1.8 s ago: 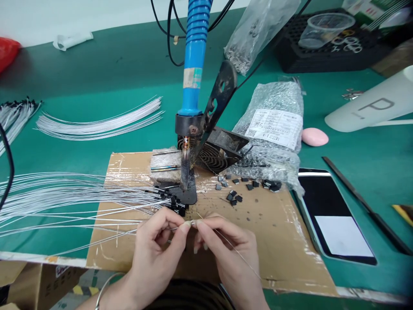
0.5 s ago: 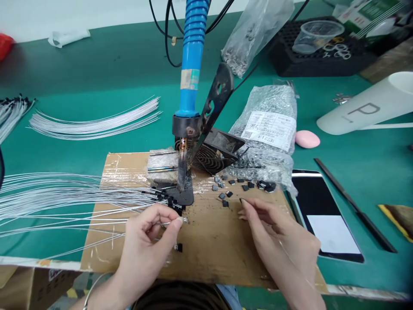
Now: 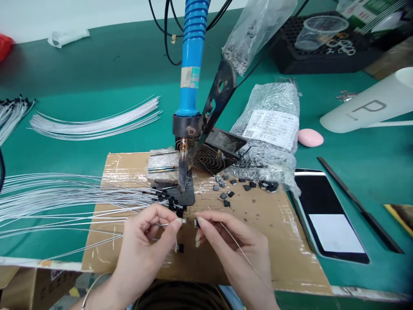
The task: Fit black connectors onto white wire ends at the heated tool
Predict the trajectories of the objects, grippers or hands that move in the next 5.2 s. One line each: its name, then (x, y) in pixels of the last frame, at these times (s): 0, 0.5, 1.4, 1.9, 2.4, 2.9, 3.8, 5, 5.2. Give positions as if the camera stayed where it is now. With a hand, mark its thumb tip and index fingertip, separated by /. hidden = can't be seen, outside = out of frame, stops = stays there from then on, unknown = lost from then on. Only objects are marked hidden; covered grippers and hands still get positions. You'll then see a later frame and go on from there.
white wire bunch: (100, 220) (100, 218) (102, 216) (103, 211) (102, 207) (102, 204) stops
small black connector: (196, 223) (189, 225) (192, 224) (188, 207) (183, 198) (183, 193) stops
thin solder wire: (237, 245) (230, 246) (218, 235) (212, 229) (206, 226) (210, 228) stops
left hand: (179, 219)/(178, 230) (180, 224)/(180, 231) (184, 221)/(181, 230) (180, 208)/(180, 215) (177, 199)/(177, 206) (176, 195)/(176, 200) stops
right hand: (199, 217)/(195, 219) (191, 219)/(187, 223) (214, 224)/(195, 205) (211, 223)/(212, 240) (200, 215)/(202, 229) (196, 211)/(200, 223) (197, 210)/(202, 224) (194, 211)/(199, 223) (193, 212)/(198, 222)

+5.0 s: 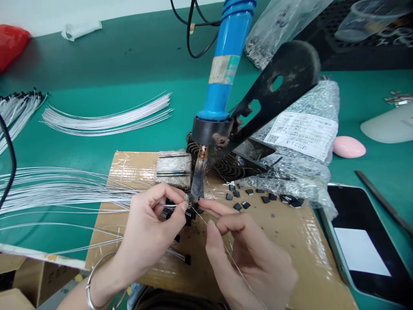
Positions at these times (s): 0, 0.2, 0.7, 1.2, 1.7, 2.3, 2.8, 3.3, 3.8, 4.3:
thin solder wire: (226, 250) (226, 250) (226, 251) (226, 252) (226, 253) (225, 253) (225, 254) (224, 256) stops
right hand: (206, 224)/(212, 240) (205, 225)/(211, 239) (205, 224)/(211, 238) (206, 223)/(211, 238) (206, 224)/(209, 238) (205, 223)/(208, 235) (204, 224)/(207, 237) (204, 222)/(206, 234) (205, 223)/(206, 234) (204, 221)/(204, 231)

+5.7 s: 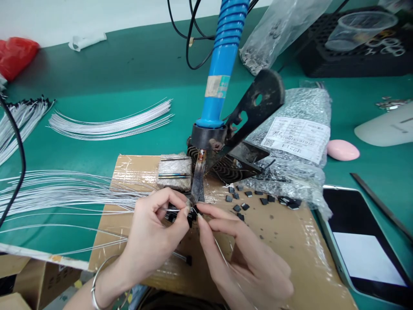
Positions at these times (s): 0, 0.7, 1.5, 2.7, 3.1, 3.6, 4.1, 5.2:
white wire bunch: (103, 213) (94, 213) hidden hidden hidden hidden hidden hidden
small black connector: (194, 211) (182, 212) hidden hidden hidden hidden hidden hidden
thin solder wire: (221, 254) (316, 242) hidden hidden (325, 267) (318, 260) (294, 268) (231, 289)
white wire bunch: hidden hidden (118, 127) (106, 127) (115, 146) (115, 142) (98, 138) (109, 236)
left hand: (186, 208)/(190, 217) (171, 209)/(177, 216) (143, 133)/(141, 125) (119, 122)/(118, 117) (139, 152)/(139, 143) (138, 147)/(138, 137) (106, 135)/(107, 138) (124, 238)/(116, 250)
right hand: (206, 218)/(204, 228) (330, 233)/(287, 218) (308, 220)/(283, 221) (287, 216)/(272, 219) (286, 219)/(271, 223) (280, 217)/(268, 217) (286, 216)/(270, 221) (196, 264)/(201, 289)

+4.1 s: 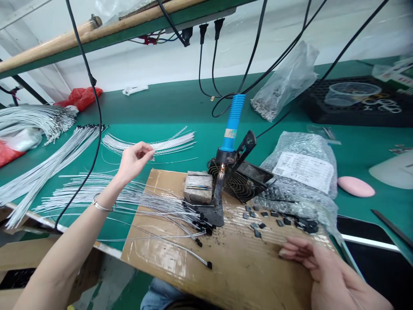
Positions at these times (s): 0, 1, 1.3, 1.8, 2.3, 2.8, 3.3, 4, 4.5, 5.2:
thin solder wire: (313, 283) (250, 277) (240, 278) (255, 259) (249, 261) (250, 260) (253, 258) (252, 256) (253, 258) (250, 261)
white wire bunch: (148, 152) (153, 219) (151, 219) (156, 214) (157, 209) (156, 210) (157, 210) (156, 209) (156, 210) (156, 213)
left hand: (155, 151)/(154, 154) (163, 225)/(155, 233) (197, 258)/(203, 246) (212, 239)/(209, 252) (214, 236)/(209, 249) (212, 235)/(207, 247) (214, 238)/(207, 250) (213, 236)/(206, 247) (211, 236)/(208, 249) (214, 232)/(209, 246)
right hand: (303, 237)/(289, 242) (220, 254)/(224, 276) (219, 258)/(220, 274) (234, 240)/(227, 252) (224, 237)/(213, 236) (221, 239)/(214, 242) (221, 238)/(216, 246) (223, 237)/(217, 244) (225, 235)/(219, 247) (227, 239)/(218, 236)

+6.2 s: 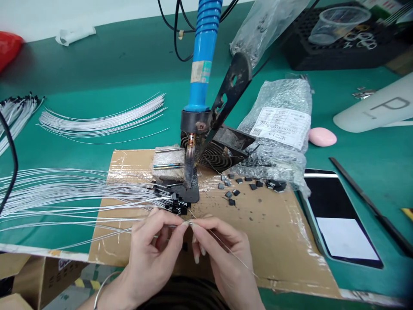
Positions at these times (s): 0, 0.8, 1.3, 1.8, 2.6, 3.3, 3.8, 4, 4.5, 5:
thin solder wire: (226, 246) (228, 244) (226, 248) (266, 246) (242, 239) (226, 236) (226, 236) (225, 235) (222, 232) (222, 232)
white wire bunch: (106, 219) (107, 218) (108, 220) (107, 222) (107, 216) (109, 209) (109, 209) (109, 207) (107, 202) (110, 200)
small black connector: (232, 202) (232, 202) (232, 202) (233, 202) (204, 216) (191, 216) (192, 217) (193, 216) (188, 201) (188, 191)
left hand: (181, 224)/(185, 232) (180, 222)/(183, 233) (181, 222)/(184, 231) (179, 217)/(181, 221) (178, 213)/(179, 223) (183, 214)/(183, 226) (183, 214)/(184, 225) (183, 214)/(184, 224) (181, 199)/(182, 208) (181, 190)/(181, 198)
right hand: (193, 227)/(188, 231) (195, 223)/(190, 234) (195, 223)/(187, 227) (233, 199)/(236, 203) (205, 209)/(205, 215) (192, 210)/(191, 218) (193, 210)/(191, 218) (215, 208)/(193, 206) (208, 214)/(212, 228) (202, 206)/(207, 222)

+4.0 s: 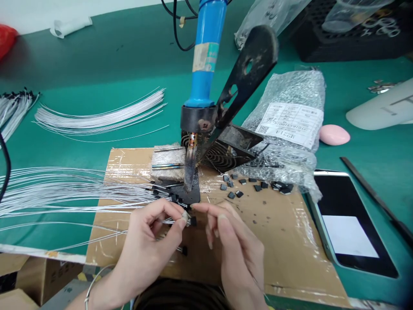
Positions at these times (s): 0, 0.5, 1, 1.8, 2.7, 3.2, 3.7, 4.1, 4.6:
small black connector: (193, 221) (188, 205) (187, 194) stops
left hand: (183, 218)/(183, 229) (180, 202)/(181, 212) (180, 193)/(181, 201) (180, 192)/(182, 200) (180, 194)/(182, 200) stops
right hand: (217, 213)/(193, 209) (209, 219)/(213, 234) (203, 209)/(208, 228) (204, 210)/(210, 229) (201, 212)/(208, 228) (200, 213)/(205, 227) (199, 213)/(204, 226) stops

